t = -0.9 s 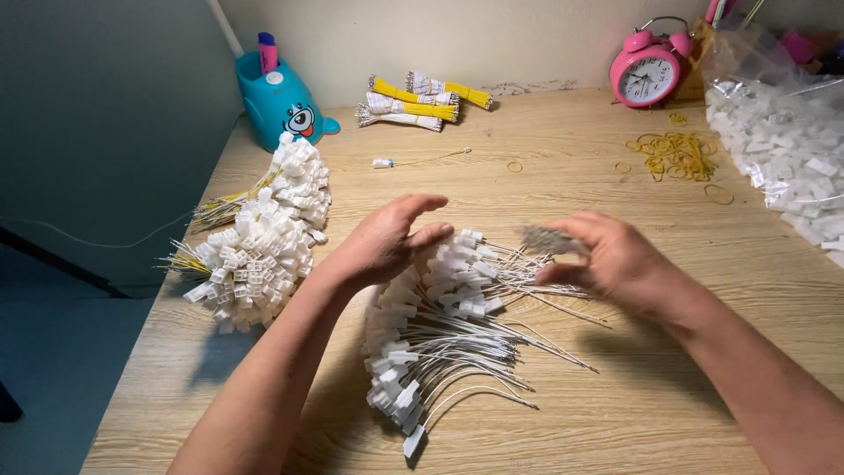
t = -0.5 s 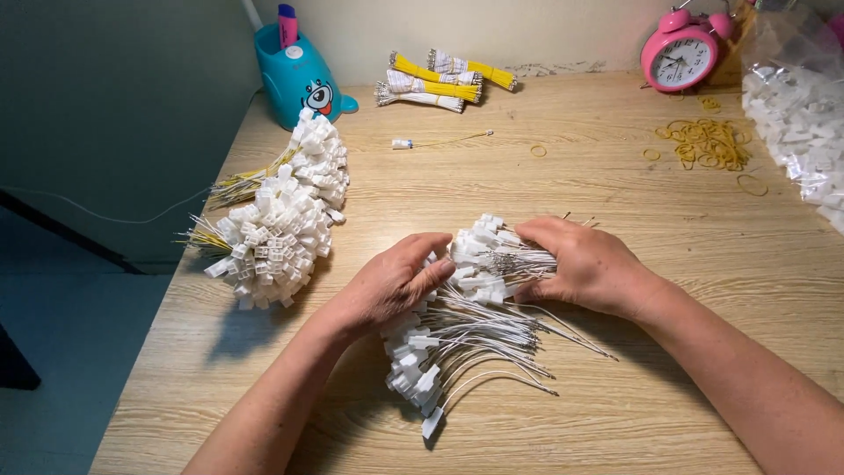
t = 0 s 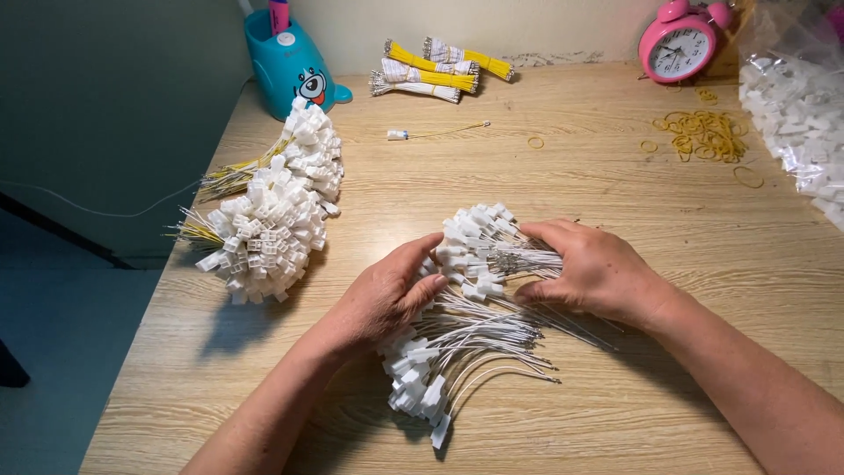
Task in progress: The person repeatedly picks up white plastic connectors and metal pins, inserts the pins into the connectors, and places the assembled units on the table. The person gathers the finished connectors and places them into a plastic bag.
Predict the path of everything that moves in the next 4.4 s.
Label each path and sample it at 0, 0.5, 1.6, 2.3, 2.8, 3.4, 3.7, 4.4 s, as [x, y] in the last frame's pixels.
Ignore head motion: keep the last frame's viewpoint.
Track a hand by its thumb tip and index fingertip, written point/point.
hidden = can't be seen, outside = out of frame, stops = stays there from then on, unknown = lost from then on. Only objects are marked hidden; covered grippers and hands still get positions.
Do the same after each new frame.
bundle of white wires with metal pins: [527, 260] [505, 258] outside outside outside outside outside outside
clear plastic bag of white connectors: [796, 112] [796, 112] [796, 112] outside outside outside outside outside
pile of white wires with connectors attached: [468, 314] [464, 323] [496, 243] stops
left hand: [444, 275]/[441, 232] [474, 308]/[447, 223] [680, 193]/[720, 107] outside outside [813, 178]/[815, 182] outside [833, 184]/outside
right hand: [514, 295]/[520, 228] [494, 275]/[502, 233] outside outside outside outside outside outside

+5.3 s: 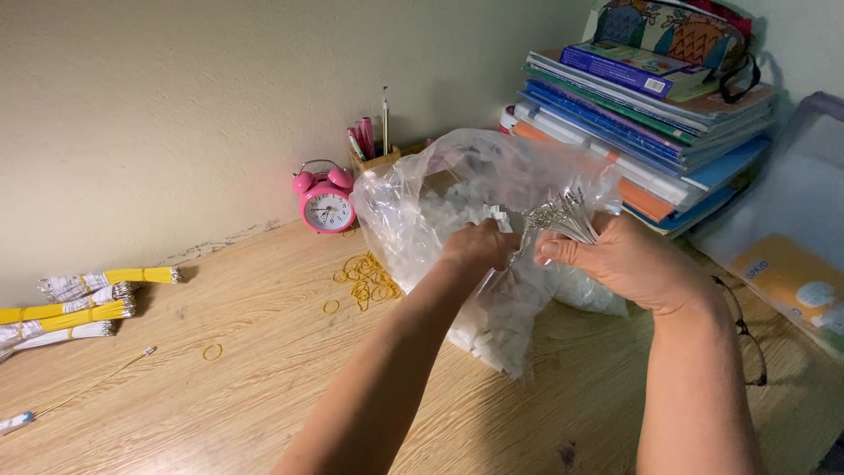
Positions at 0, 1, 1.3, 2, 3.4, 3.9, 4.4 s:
bundle of white wires with metal pins: [570, 220] [637, 189] [484, 238] [196, 329] [198, 296] [228, 318] [146, 369]
clear plastic bag of white connectors: [481, 244] [469, 240] [371, 313] stops
handful of white plastic connectors: [496, 220] [370, 239] [125, 297] hidden [149, 397] stops
left hand: [501, 255]/[520, 247] [377, 175]/[395, 188] [127, 241]/[147, 240] [138, 382]/[131, 368] [149, 378]/[157, 366] [109, 375]/[112, 386] [89, 392]/[98, 372]
right hand: [542, 248]/[537, 249] [591, 202]/[586, 184] [503, 207]/[511, 227] [185, 361]/[215, 353] [183, 307]/[197, 333] [206, 325]/[199, 329] [129, 386]/[133, 399]

